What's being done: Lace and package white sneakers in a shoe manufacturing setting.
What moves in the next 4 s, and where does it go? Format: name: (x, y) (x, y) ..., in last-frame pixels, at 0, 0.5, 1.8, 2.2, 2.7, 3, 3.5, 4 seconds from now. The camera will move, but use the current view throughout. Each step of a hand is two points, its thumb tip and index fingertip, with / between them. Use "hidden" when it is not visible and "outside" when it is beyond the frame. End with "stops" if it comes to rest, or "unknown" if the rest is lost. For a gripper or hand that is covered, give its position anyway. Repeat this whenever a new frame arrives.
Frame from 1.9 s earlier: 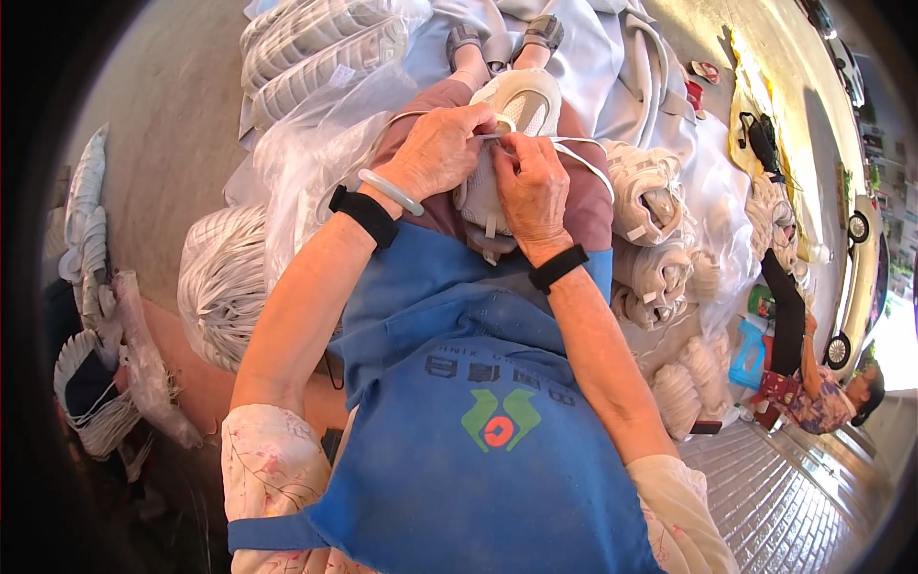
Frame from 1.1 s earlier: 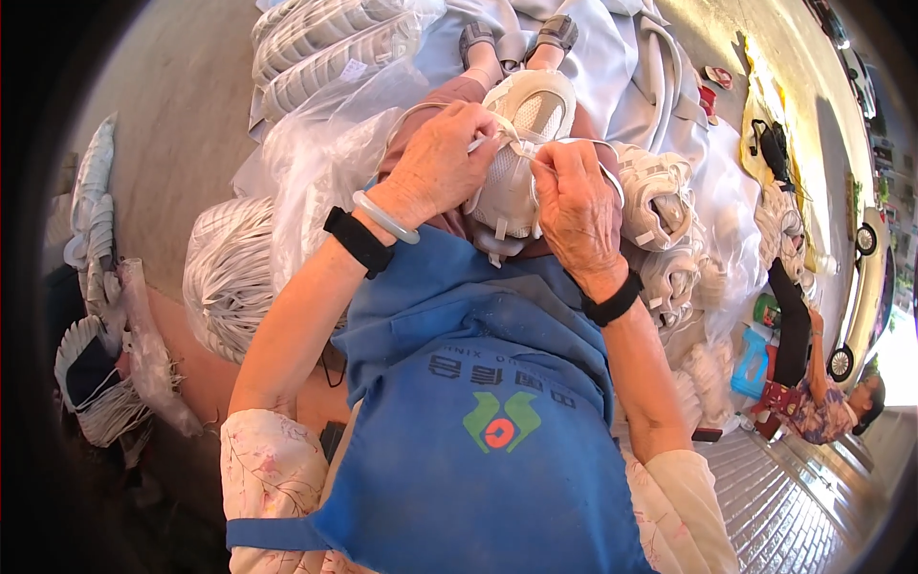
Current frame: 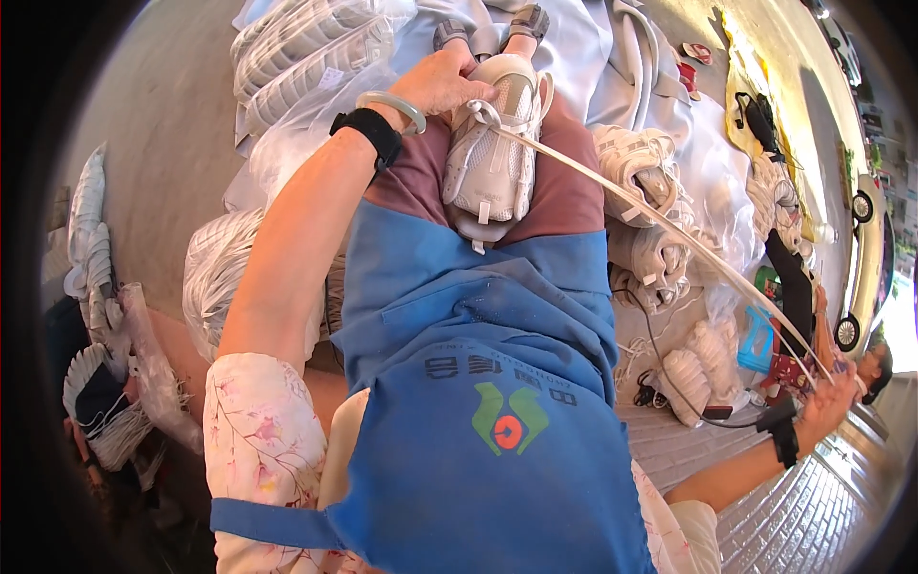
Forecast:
flat white shoelace: (610, 187) (513, 131) (518, 183) (500, 199) (477, 224) (474, 235) (482, 224) (492, 222)
left hand: (491, 92)/(473, 77) (479, 127)/(477, 124) (478, 165)/(457, 182) (477, 174)/(474, 188) (502, 167)/(501, 187) (496, 176)/(487, 187) (499, 191)/(490, 202) (502, 187)/(494, 204)
right hand: (845, 366)/(846, 346) (528, 160)/(537, 153) (437, 279)/(454, 279) (519, 186)/(543, 194) (413, 406)/(441, 386) (517, 205)/(521, 205) (526, 144)/(533, 143) (532, 152)/(529, 158)

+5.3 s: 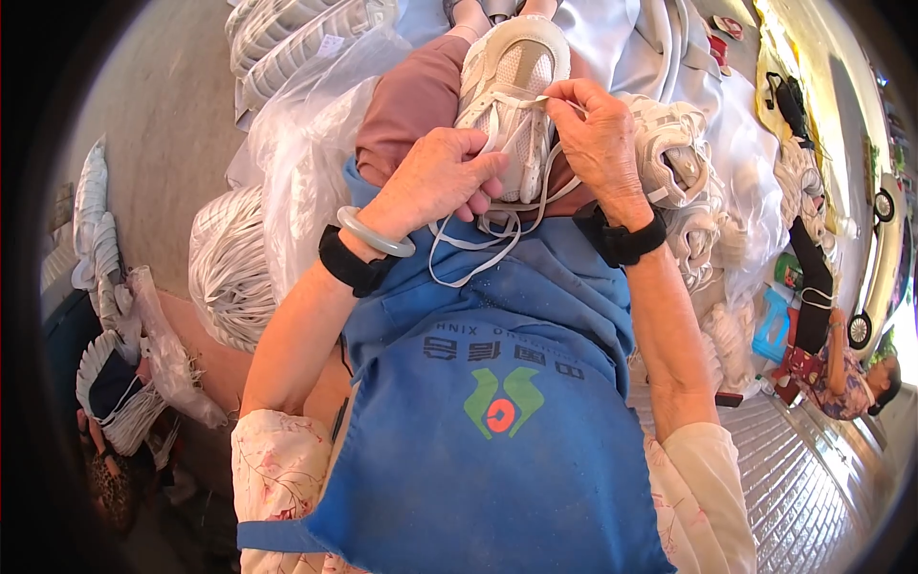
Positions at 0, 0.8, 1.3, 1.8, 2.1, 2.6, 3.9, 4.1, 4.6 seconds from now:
flat white shoelace: (499, 194) (472, 186) (429, 147) (464, 162) (477, 202) (481, 192) (428, 189) (441, 147) (464, 97)
left hand: (506, 157)/(499, 178) (456, 172)/(448, 195) (354, 58)/(372, 76) (304, 75)/(343, 81) (326, 177)/(348, 158) (276, 150)/(283, 181) (222, 206)/(232, 250) (129, 254)/(137, 266) (91, 403)/(86, 391)
right hand: (556, 98)/(553, 97) (521, 144)/(546, 133) (558, 100)/(566, 97) (723, 203)/(714, 201) (713, 177)/(700, 177) (706, 171)/(687, 171) (578, 136)/(559, 139) (627, 145)/(617, 155) (684, 128)/(682, 134)

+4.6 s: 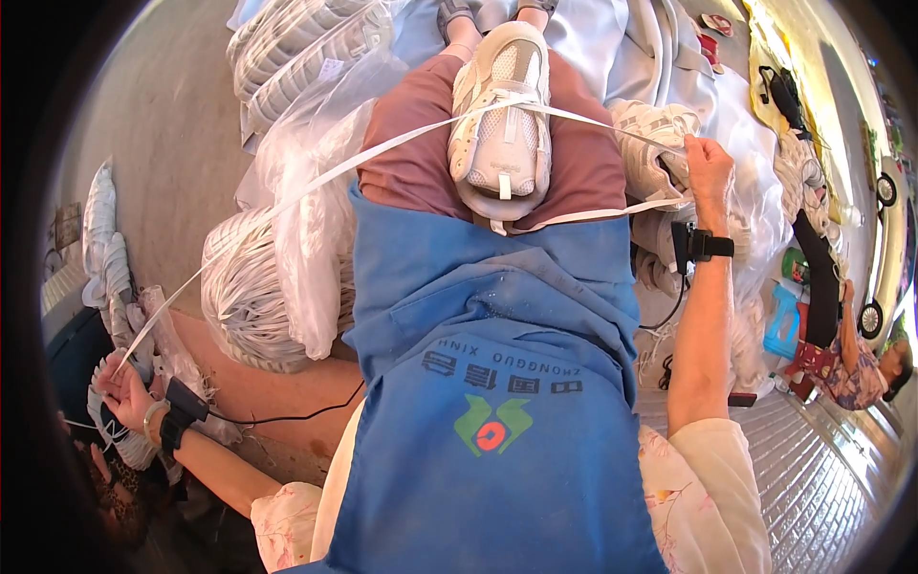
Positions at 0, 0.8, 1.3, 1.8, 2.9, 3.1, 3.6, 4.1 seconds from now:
flat white shoelace: (473, 115) (526, 112) (524, 111) (518, 109) (515, 104) (515, 103) (521, 102) (524, 104)
left hand: (101, 395)/(97, 383) (470, 120)/(462, 119) (456, 107)/(454, 95) (460, 125)/(459, 121) (456, 112)/(451, 111) (460, 109)/(459, 105) (479, 92)/(473, 99) (477, 89)/(477, 93)
right hand: (684, 138)/(683, 145) (565, 229)/(569, 226) (632, 210)/(631, 201) (579, 196)/(578, 192) (596, 105)/(600, 109) (577, 199)/(576, 191) (573, 218)/(573, 209) (572, 177)/(571, 174)

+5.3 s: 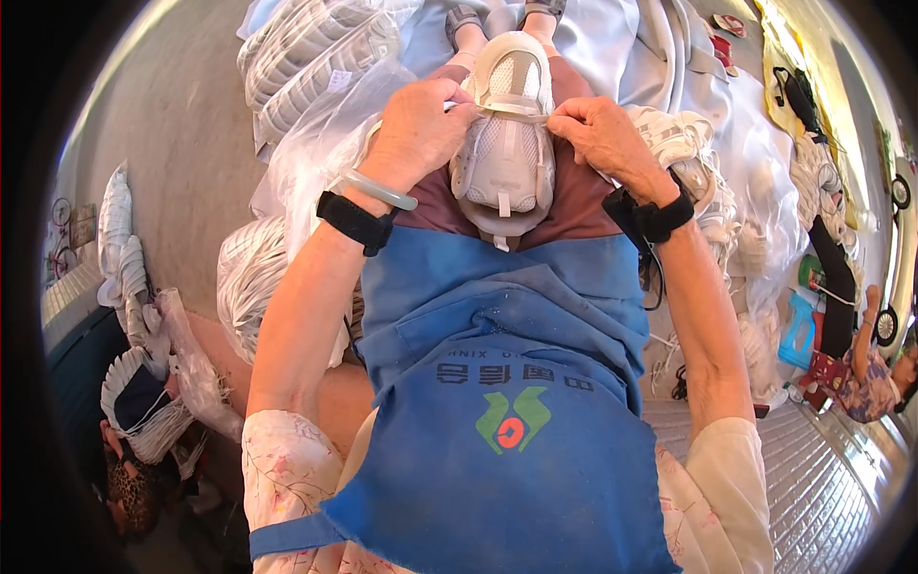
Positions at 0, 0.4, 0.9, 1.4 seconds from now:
left hand: (470, 108)/(462, 112) (478, 106)/(470, 114) (485, 137)/(478, 99) (512, 160)/(491, 118)
right hand: (554, 124)/(555, 135) (547, 125)/(552, 142) (537, 157)/(555, 128) (550, 154)/(550, 138)

